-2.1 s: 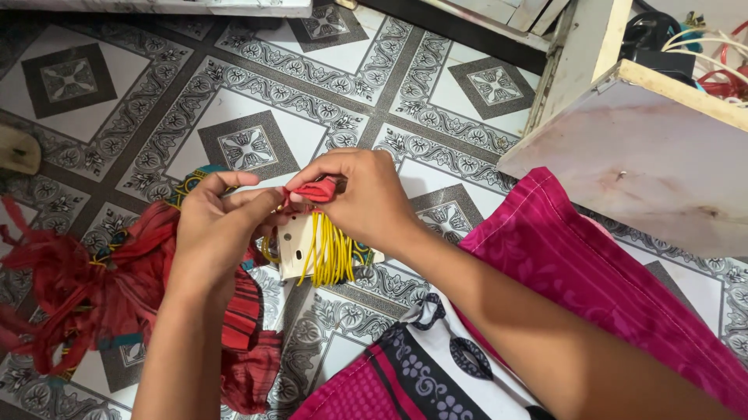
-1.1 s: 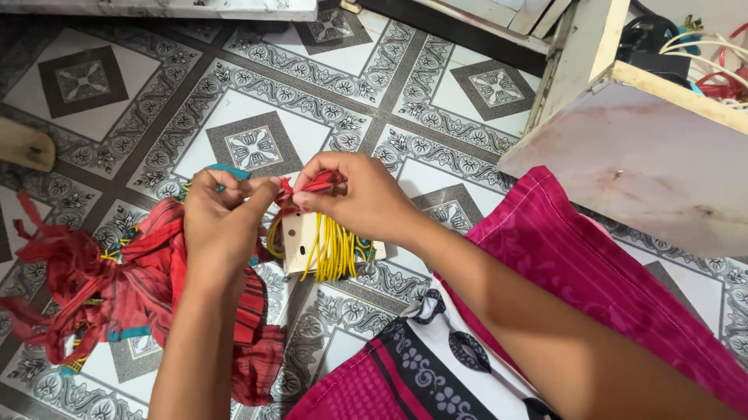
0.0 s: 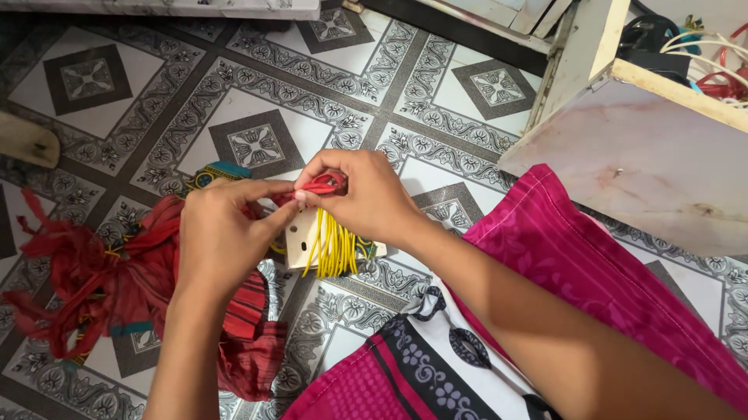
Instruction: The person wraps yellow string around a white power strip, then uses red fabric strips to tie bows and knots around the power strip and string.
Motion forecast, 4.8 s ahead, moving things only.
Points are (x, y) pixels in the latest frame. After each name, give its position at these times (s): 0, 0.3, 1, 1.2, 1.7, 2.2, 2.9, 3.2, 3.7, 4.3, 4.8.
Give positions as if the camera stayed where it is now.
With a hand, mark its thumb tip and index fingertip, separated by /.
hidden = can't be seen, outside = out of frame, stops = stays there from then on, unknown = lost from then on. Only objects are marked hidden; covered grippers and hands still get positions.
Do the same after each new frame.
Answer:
white power strip wrapped in yellow cord: (328, 238) (328, 238) (328, 238) (328, 238) (328, 238) (328, 238) (329, 174) (372, 182) (397, 184) (373, 180) (371, 182)
knotted red fabric strip loop: (311, 188) (311, 188) (314, 190) (314, 193) (302, 209) (315, 199) (330, 176) (395, 194) (399, 219) (376, 227) (380, 225)
left hand: (300, 203)/(288, 183) (301, 201)/(294, 175) (282, 198)/(293, 187) (284, 194)/(291, 185) (262, 193)/(236, 184) (235, 171)/(230, 178) (302, 191)/(277, 154) (384, 214)/(354, 166) (413, 225)/(349, 138) (375, 228)/(309, 172) (379, 231)/(307, 145)
right hand: (299, 197)/(305, 187) (300, 196)/(304, 188) (300, 200)/(306, 193) (301, 201)/(304, 192) (333, 219)/(328, 210) (340, 212)/(336, 184) (398, 117)/(356, 133) (408, 113)/(350, 135) (400, 115)/(349, 127) (389, 117)/(344, 130) (389, 117)/(343, 129)

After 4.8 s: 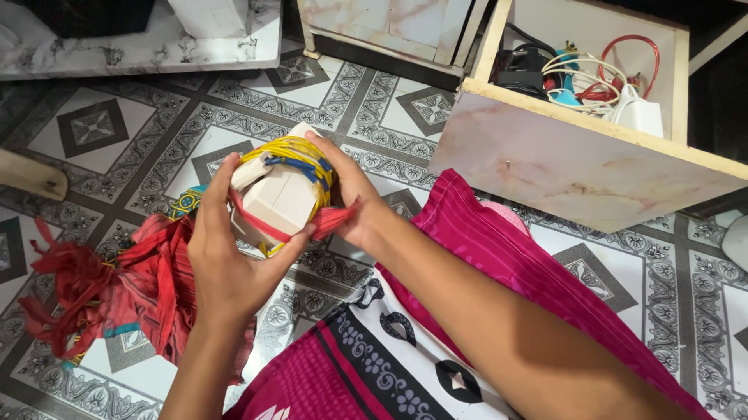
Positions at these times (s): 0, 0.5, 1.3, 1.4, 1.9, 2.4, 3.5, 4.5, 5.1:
white power strip wrapped in yellow cord: (283, 184) (282, 177) (293, 174) (293, 174) (294, 173) (295, 169) (298, 204) (283, 216) (280, 226)
knotted red fabric strip loop: (310, 226) (311, 222) (332, 227) (331, 226) (333, 232) (328, 227) (331, 249) (275, 208) (287, 215)
left hand: (306, 230)/(226, 156) (193, 196)/(206, 168) (262, 178)/(245, 161) (259, 176)/(245, 160) (255, 185)/(244, 167) (267, 176)/(242, 164) (247, 207)/(262, 201) (260, 242)/(244, 210) (261, 238)/(240, 237)
right hand: (314, 132)/(277, 145) (308, 135)/(315, 119) (309, 136)/(336, 103) (308, 137)/(337, 104) (302, 140)/(336, 105) (310, 134)/(344, 109) (303, 165)/(337, 131) (274, 235)/(279, 194) (283, 238)/(292, 186)

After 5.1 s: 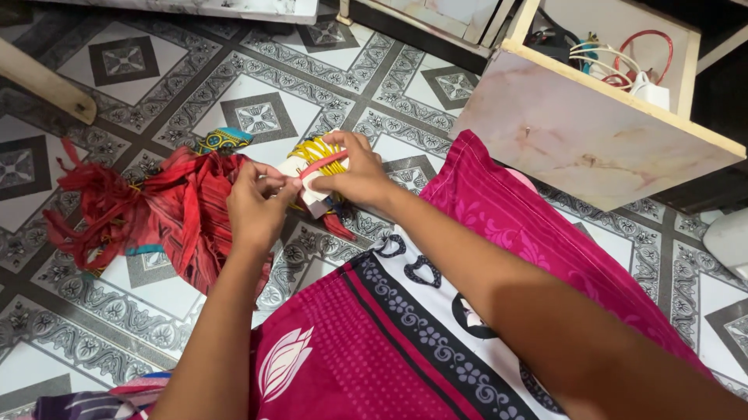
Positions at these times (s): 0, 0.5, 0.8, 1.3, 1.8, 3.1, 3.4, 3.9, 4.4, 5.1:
white power strip wrapped in yellow cord: (314, 173) (312, 169) (310, 170) (310, 165) (314, 167) (294, 169) (305, 169) (312, 170) (307, 166) (304, 157)
knotted red fabric strip loop: (320, 165) (320, 172) (317, 169) (320, 183) (327, 174) (309, 167) (315, 154) (401, 72) (368, 170) (381, 156)
left hand: (295, 182)/(275, 179) (295, 194)/(285, 185) (294, 186)/(276, 178) (293, 200)/(285, 181) (314, 203)/(300, 178) (287, 140)/(264, 139) (291, 147)/(300, 138) (319, 218)/(305, 137) (316, 206)/(279, 137) (324, 183)/(275, 131)
right hand: (315, 186)/(326, 140) (313, 187)/(331, 144) (316, 182)/(327, 143) (320, 198)/(319, 137) (327, 161)/(331, 153) (328, 163)/(311, 183) (348, 117)/(327, 143) (398, 77)/(393, 60) (360, 126)/(377, 118) (333, 201)/(313, 145)

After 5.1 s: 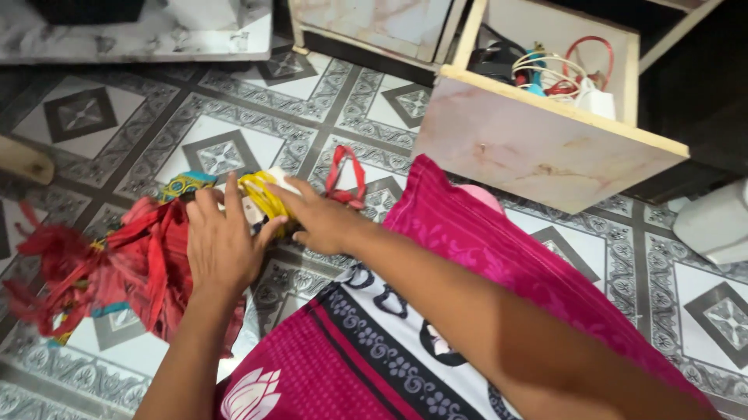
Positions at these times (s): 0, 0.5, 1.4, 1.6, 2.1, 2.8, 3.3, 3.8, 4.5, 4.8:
white power strip wrapped in yellow cord: (263, 198) (275, 205) (280, 217) (276, 220) (274, 228) (262, 234) (253, 239) (251, 242) (246, 253) (255, 256)
left hand: (286, 222)/(230, 176) (275, 252)/(236, 184) (298, 244)/(269, 195) (293, 238)/(259, 191) (281, 237)/(241, 183) (269, 249)/(238, 204) (249, 238)/(233, 213) (246, 239)/(240, 222) (235, 233)/(230, 236) (247, 237)/(247, 237)
right hand: (299, 238)/(271, 184) (308, 227)/(275, 182) (293, 244)/(255, 196) (293, 238)/(252, 187) (265, 211)/(262, 189) (265, 199)/(263, 192) (266, 215)/(273, 202) (250, 225)/(263, 222) (252, 251)/(264, 247) (255, 251)/(277, 249)

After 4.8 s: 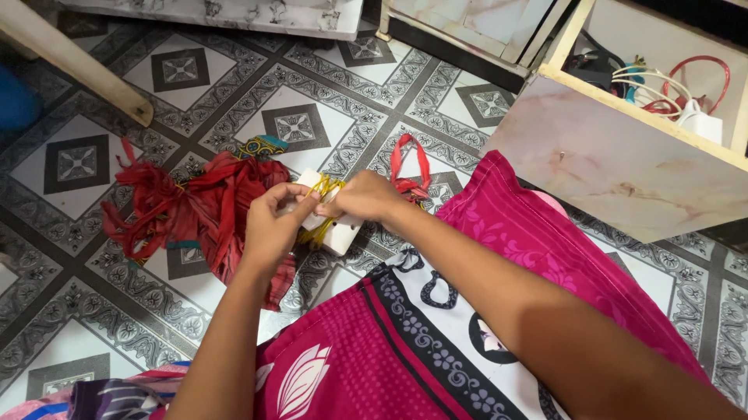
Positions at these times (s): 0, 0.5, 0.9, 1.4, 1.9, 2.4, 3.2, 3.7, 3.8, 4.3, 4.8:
white power strip wrapped in yellow cord: (325, 213) (326, 214) (326, 211) (326, 207) (320, 204) stops
bundle of torn red cloth: (200, 210) (200, 210) (200, 210) (200, 210) (200, 210) (200, 210) (200, 210) (242, 214) (244, 211) (245, 198) (229, 195)
long red fabric strip: hidden hidden hidden hidden hidden hidden hidden (160, 230) (164, 228) (116, 229) (86, 225)
left hand: (315, 197)/(313, 197) (315, 216)/(310, 196) (320, 214)/(314, 195) (318, 218)/(318, 190) (317, 207)/(319, 192) (312, 209)/(288, 176) (269, 225)/(250, 183) (166, 254)/(166, 230) (171, 250)/(165, 238) (70, 212)/(94, 213) outside
right hand: (319, 212)/(337, 215) (323, 209)/(333, 214) (324, 208)/(349, 196) (327, 211)/(326, 188) (341, 190)/(333, 189) (334, 194)/(319, 173) (282, 180)/(256, 149) (215, 244)/(192, 216) (225, 253)/(201, 226) (226, 202)/(203, 166) (163, 194)/(145, 194)

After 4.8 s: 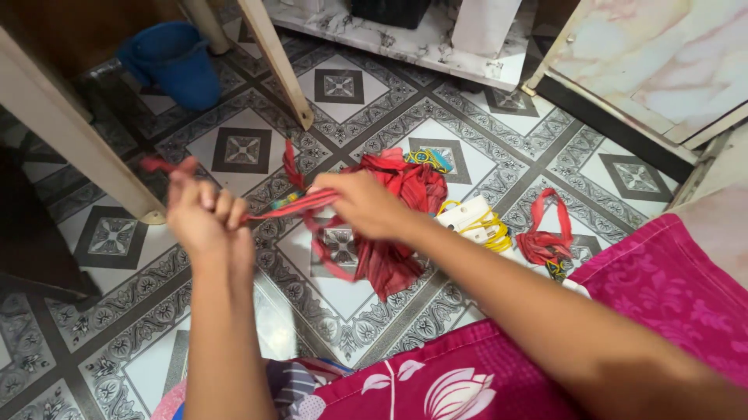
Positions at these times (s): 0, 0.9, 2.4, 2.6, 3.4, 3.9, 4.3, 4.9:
bundle of torn red cloth: (376, 213) (379, 214) (392, 209) stops
long red fabric strip: (259, 213) (322, 152) (249, 156) (296, 143) (451, 180) (466, 200) (455, 229) (446, 236)
left hand: (172, 174)/(191, 162) (213, 195)/(156, 183) (224, 139)/(244, 155) (269, 131)/(278, 134) (388, 190)/(368, 203) (402, 220)/(384, 224) (391, 253)/(380, 266) (394, 255)/(381, 257)
right hand: (327, 201)/(312, 197) (329, 158)/(329, 167) (364, 148)/(371, 114) (314, 193)/(307, 111) (523, 164)/(519, 182) (543, 173)/(529, 189) (522, 197)/(514, 211) (501, 215)/(504, 215)

